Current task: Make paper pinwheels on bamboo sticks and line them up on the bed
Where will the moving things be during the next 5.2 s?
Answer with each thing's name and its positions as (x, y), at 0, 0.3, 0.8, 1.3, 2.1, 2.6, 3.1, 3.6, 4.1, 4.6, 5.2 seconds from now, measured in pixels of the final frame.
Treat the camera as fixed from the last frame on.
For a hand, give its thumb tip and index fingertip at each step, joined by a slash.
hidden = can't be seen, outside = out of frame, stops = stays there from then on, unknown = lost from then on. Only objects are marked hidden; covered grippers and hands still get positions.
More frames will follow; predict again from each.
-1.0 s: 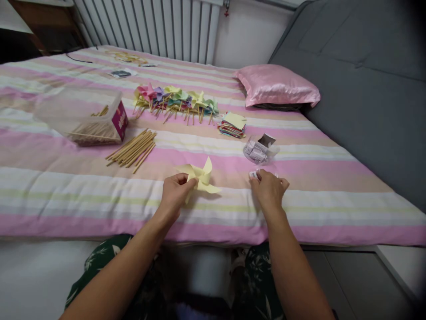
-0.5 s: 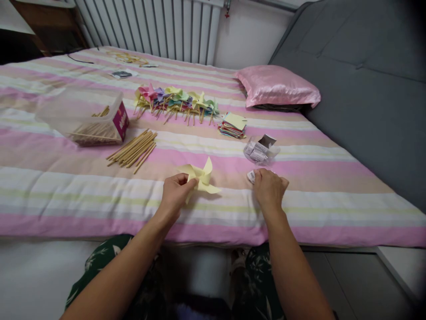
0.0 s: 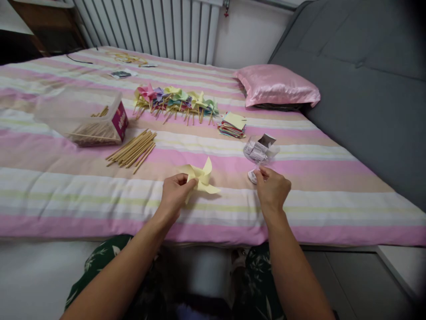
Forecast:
small metal pin: hidden hidden hidden hidden (224, 188) (220, 190) (225, 190) (225, 190) (227, 189) (226, 192) (227, 196)
right hand: (259, 171)/(258, 168) (259, 171)/(261, 164) (262, 167)/(261, 161) (226, 189)/(218, 178) (228, 188)/(223, 189) (227, 191)/(220, 190) (227, 191)/(222, 188) (229, 191)/(223, 189) (227, 189)/(226, 194) (230, 194)/(224, 192) (231, 196)/(227, 197)

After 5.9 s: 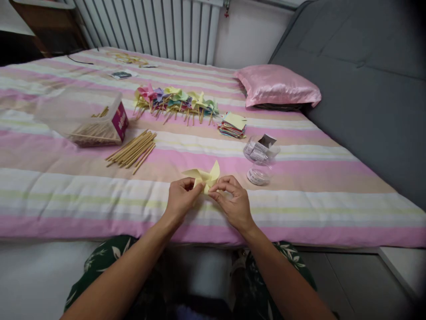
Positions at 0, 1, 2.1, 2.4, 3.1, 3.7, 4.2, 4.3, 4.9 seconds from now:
pale yellow paper pinwheel: (206, 180) (209, 180) (212, 183) (213, 184) (212, 185) (214, 184) (212, 187) (212, 187) (215, 188)
left hand: (206, 183)/(201, 192) (211, 186)/(207, 195) (211, 188)/(202, 200) (211, 188)/(200, 199) (211, 188)/(204, 198) (215, 189)/(209, 198) (214, 188)/(209, 195) (214, 188)/(208, 195) (211, 198)/(212, 197)
right hand: (210, 191)/(210, 190) (212, 189)/(212, 186) (212, 188)/(222, 176) (212, 188)/(211, 186) (211, 188)/(211, 187) (214, 187)/(213, 184) (216, 185)/(213, 184) (215, 188)/(213, 184) (214, 189)/(213, 186)

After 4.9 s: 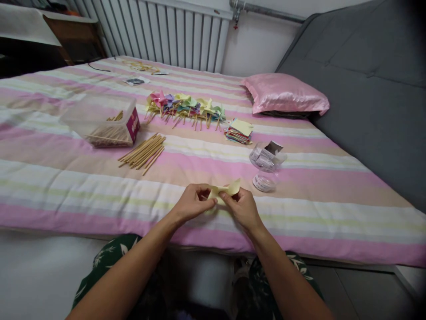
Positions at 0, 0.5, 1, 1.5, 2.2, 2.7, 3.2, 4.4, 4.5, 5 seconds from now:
pale yellow paper pinwheel: (222, 192) (224, 191) (223, 190) (223, 190) (246, 183) (248, 196) stops
bamboo stick: hidden hidden hidden hidden (215, 166) (236, 187) (237, 189) stops
left hand: (218, 202)/(218, 201) (177, 171)/(180, 166) (146, 162)/(144, 160) (148, 162)/(144, 161) (203, 180)/(203, 180) (219, 199)/(220, 202) (221, 202)/(222, 203) stops
right hand: (221, 192)/(220, 189) (224, 190)/(222, 188) (224, 190)/(224, 190) (224, 190)/(224, 191) (246, 182)/(243, 182) (254, 189)/(250, 190) (256, 191)/(253, 189) stops

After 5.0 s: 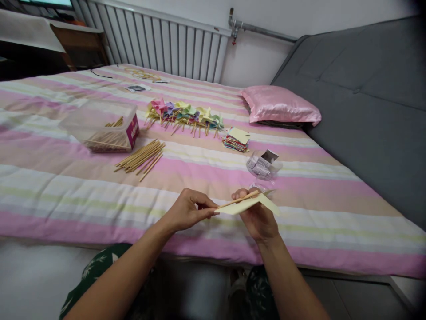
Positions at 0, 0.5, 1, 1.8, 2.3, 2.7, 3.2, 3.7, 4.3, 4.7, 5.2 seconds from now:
pale yellow paper pinwheel: (246, 204) (247, 204) (236, 175) (237, 179) (237, 175) (238, 176) (233, 172) (232, 172) (235, 174) (237, 176) (237, 177)
bamboo stick: (236, 200) (236, 202) (223, 191) (222, 190) (221, 187) (222, 187) (218, 185) (217, 185) (219, 187) (222, 189) (222, 190)
left hand: (220, 212)/(219, 213) (221, 213)/(220, 214) (221, 205)/(218, 206) (217, 199)/(215, 203) (217, 198)/(215, 201) (217, 197)/(215, 201) (213, 194)/(212, 198) (213, 194)/(212, 198) (215, 195)/(213, 199) (218, 199)/(217, 202) (219, 200)/(217, 203)
right hand: (255, 201)/(250, 198) (255, 200)/(252, 196) (248, 192)/(246, 187) (258, 184)/(258, 183) (235, 192)/(238, 190) (232, 192)/(232, 188) (251, 184)/(248, 182) (234, 193)/(227, 187) (237, 190)/(243, 183) (236, 189)/(239, 186) (238, 187)/(235, 188)

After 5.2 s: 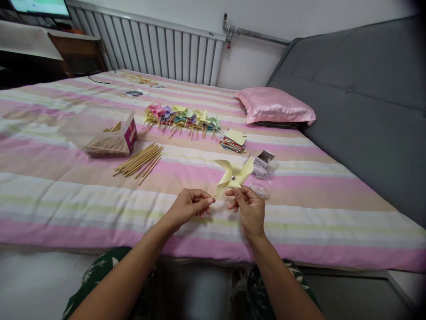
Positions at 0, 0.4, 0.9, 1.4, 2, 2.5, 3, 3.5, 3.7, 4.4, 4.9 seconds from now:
pale yellow paper pinwheel: (234, 178) (231, 176) (226, 182) (226, 182) (228, 182) (235, 185) (240, 186) (241, 191) (242, 194) (242, 193) (233, 203)
bamboo stick: (219, 191) (217, 188) (210, 186) (210, 186) (212, 186) (218, 190) (222, 193) (222, 195) (221, 195) (221, 199) (221, 199)
small metal pin: (234, 178) (231, 175) (226, 181) (226, 182) (228, 182) (234, 185) hidden hidden hidden hidden hidden
left hand: (216, 201)/(214, 204) (213, 198)/(211, 201) (201, 189)/(202, 192) (200, 188)/(201, 191) (203, 190)/(204, 193) (211, 194)/(210, 198) (213, 200)/(213, 203) (211, 201)/(211, 202) (209, 200)/(210, 201) (211, 207)/(211, 208) (211, 205)/(212, 206)
right hand: (235, 188)/(232, 189) (235, 189)/(235, 185) (245, 190)/(247, 182) (237, 195)/(239, 182) (230, 194)/(235, 187) (237, 188)/(237, 182) (237, 187)/(237, 183) (238, 192)/(239, 185) (237, 194)/(244, 187) (238, 195)/(241, 188) (234, 199)/(234, 197)

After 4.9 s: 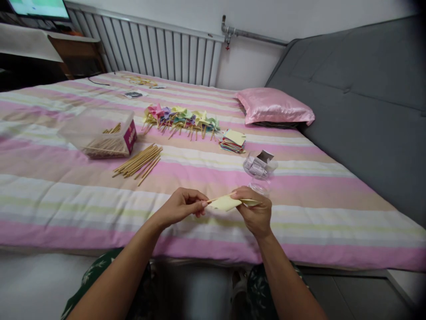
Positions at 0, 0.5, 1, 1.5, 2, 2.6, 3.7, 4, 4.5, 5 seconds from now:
pale yellow paper pinwheel: (232, 203) (231, 204) (228, 207) (229, 203) (225, 211) (223, 215) stops
bamboo stick: (220, 199) (221, 196) (220, 194) (225, 197) (224, 201) (223, 204) stops
right hand: (233, 199)/(233, 197) (234, 200)/(233, 198) (226, 203)/(228, 201) (223, 202)/(227, 194) (223, 207)/(225, 200) (225, 212)/(227, 202) (223, 211)/(226, 204) stops

